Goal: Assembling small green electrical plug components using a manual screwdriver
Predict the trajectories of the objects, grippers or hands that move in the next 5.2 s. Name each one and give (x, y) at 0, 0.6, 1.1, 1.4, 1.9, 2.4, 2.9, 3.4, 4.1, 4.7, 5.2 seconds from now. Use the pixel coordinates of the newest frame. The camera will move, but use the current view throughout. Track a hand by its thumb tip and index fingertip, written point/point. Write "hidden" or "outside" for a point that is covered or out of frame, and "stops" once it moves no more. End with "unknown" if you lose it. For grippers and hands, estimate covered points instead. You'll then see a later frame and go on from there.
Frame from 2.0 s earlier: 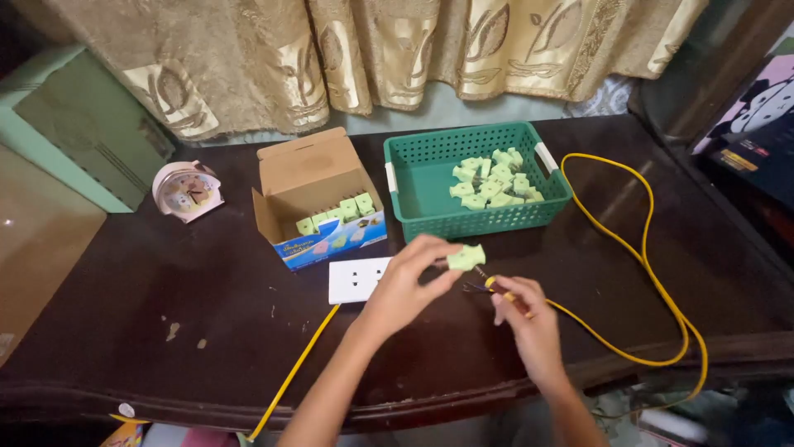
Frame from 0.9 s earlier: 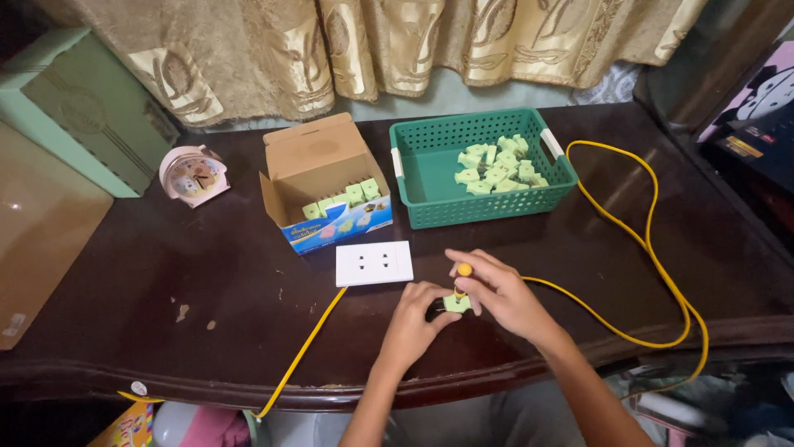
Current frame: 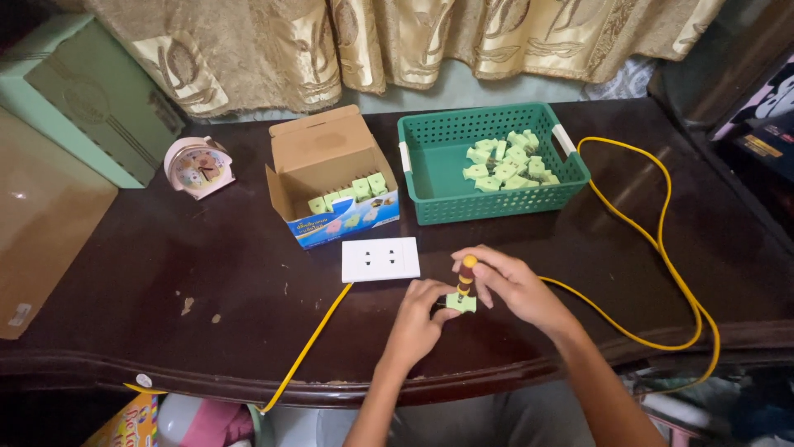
right hand: (474, 266)/(452, 260) (473, 263)/(468, 260) (475, 254)/(454, 246) (460, 272)/(465, 253) (465, 262)/(455, 254) (464, 260)/(442, 249) (458, 257)/(450, 255) (462, 258)/(462, 250) (459, 261)/(454, 253) (464, 252)/(449, 242) (463, 251)/(450, 249)

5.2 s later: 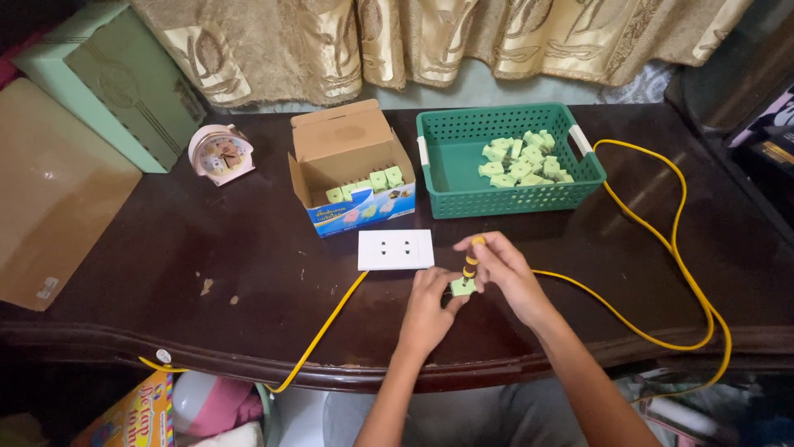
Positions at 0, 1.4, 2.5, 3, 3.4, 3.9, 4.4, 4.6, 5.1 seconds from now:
yellow and maroon screwdriver: (471, 261) (474, 258) (489, 247) (488, 250) (496, 251) (498, 257) (495, 257) (495, 257) (489, 256)
light green plug base: (464, 287) (464, 286) (468, 299) (470, 307) (470, 307) (465, 306) (468, 295) (465, 293) (461, 289)
light green plug cover: (464, 286) (464, 285) (468, 297) (470, 305) (470, 305) (465, 305) (476, 317) (472, 313) (465, 308)
small metal screw: hidden hidden (471, 272) (457, 270) stops
left hand: (466, 300)/(463, 280) (466, 300)/(461, 280) (469, 313)/(454, 270) (482, 314)/(455, 274) (491, 301)/(459, 270) (470, 326)/(459, 298) (479, 320)/(465, 314) (471, 311)/(461, 291) (441, 289)/(438, 289)
right hand: (478, 244)/(465, 242) (488, 237)/(471, 227) (496, 231)/(490, 223) (500, 238)/(494, 238) (511, 246)/(511, 245) (497, 267)/(505, 257) (498, 270)/(504, 263) (497, 271)/(502, 258) (494, 260)/(481, 258)

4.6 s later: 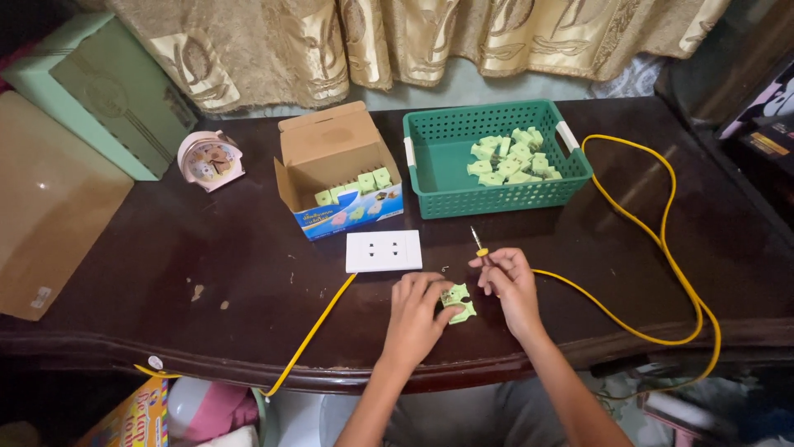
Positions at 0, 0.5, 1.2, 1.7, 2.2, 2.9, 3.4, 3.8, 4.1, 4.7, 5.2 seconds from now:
yellow and maroon screwdriver: (485, 257) (479, 255) (473, 274) stops
metal plug pin: hidden hidden (436, 252) (440, 257) (438, 263) stops
left hand: (461, 311)/(451, 291) (432, 290)/(428, 290) (434, 266)/(432, 258) (440, 268)/(435, 256) (437, 273)/(434, 262) (436, 276)/(433, 263) (436, 277)/(434, 266) stops
right hand: (487, 270)/(492, 257) (484, 260)/(471, 258) (462, 276)/(459, 266) (460, 276)/(459, 264) (457, 283)/(464, 273) stops

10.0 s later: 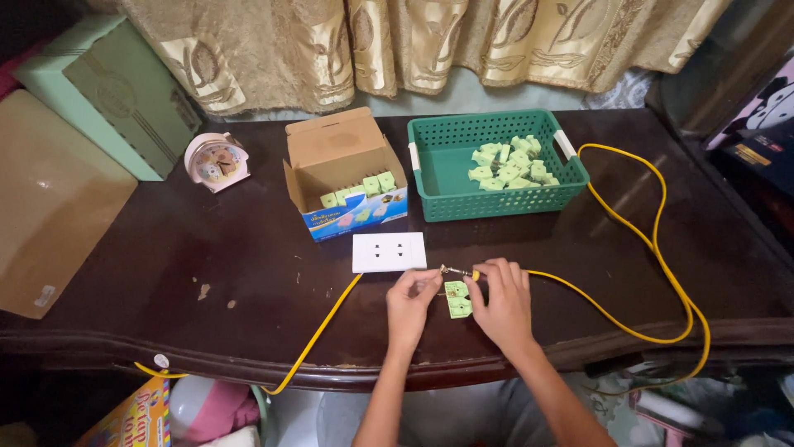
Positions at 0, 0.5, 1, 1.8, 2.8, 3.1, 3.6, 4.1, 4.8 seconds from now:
metal plug pin: (442, 271) (431, 283) hidden hidden hidden hidden hidden hidden hidden
metal plug pin: (445, 294) (445, 294) (446, 291) (444, 262) (442, 265) stops
left hand: (443, 280)/(440, 272) (428, 287)/(425, 284) (443, 288)/(441, 291) (440, 271)/(437, 260) (440, 276)/(438, 266) stops

